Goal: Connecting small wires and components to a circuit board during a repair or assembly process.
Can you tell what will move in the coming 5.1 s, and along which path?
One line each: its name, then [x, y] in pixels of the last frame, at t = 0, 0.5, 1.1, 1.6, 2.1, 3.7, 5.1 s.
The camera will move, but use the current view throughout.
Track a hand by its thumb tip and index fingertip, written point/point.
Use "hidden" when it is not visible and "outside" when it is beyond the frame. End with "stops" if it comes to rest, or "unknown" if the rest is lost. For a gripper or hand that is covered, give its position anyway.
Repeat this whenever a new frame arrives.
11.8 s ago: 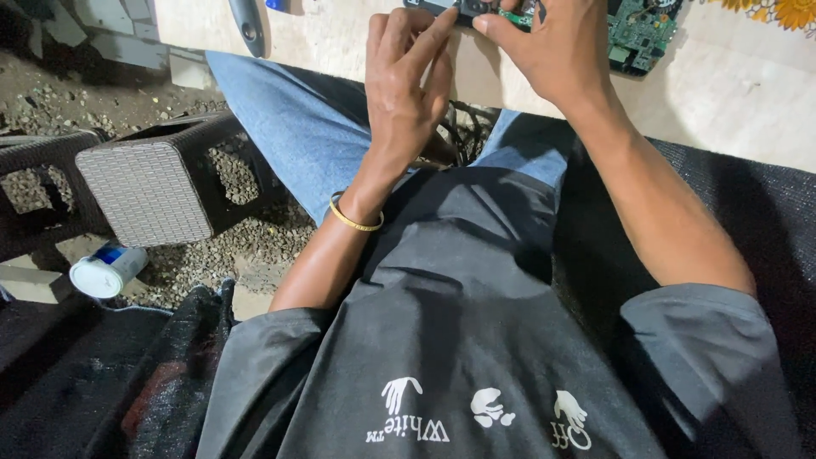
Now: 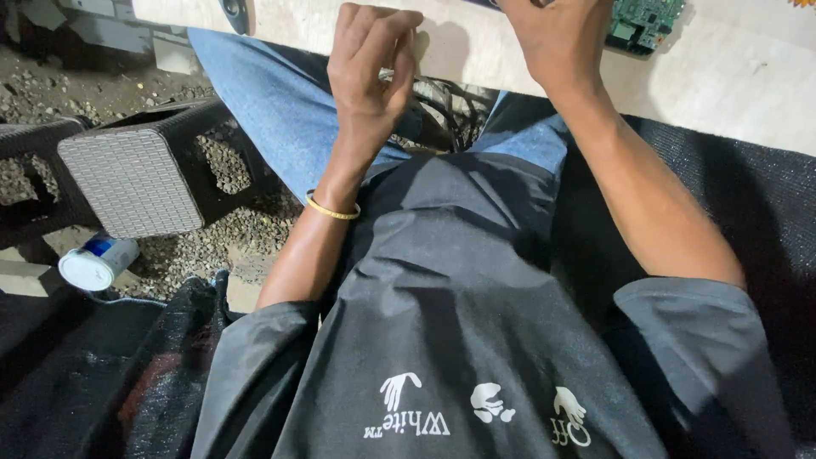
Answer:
left hand: [410, 39]/[420, 21] [410, 34]/[420, 15] outside outside outside [462, 6]/outside unknown
right hand: outside/[537, 14] outside/[541, 18] outside outside [473, 15]/outside [473, 4]/[522, 27] outside/[520, 8]

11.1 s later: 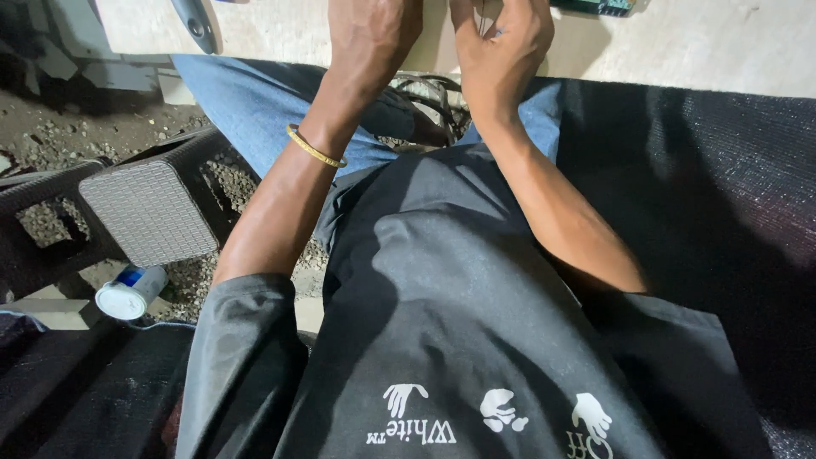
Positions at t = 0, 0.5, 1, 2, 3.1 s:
right hand: outside outside/[495, 0] outside/[502, 6] [463, 13]/outside [552, 69]/[554, 29]

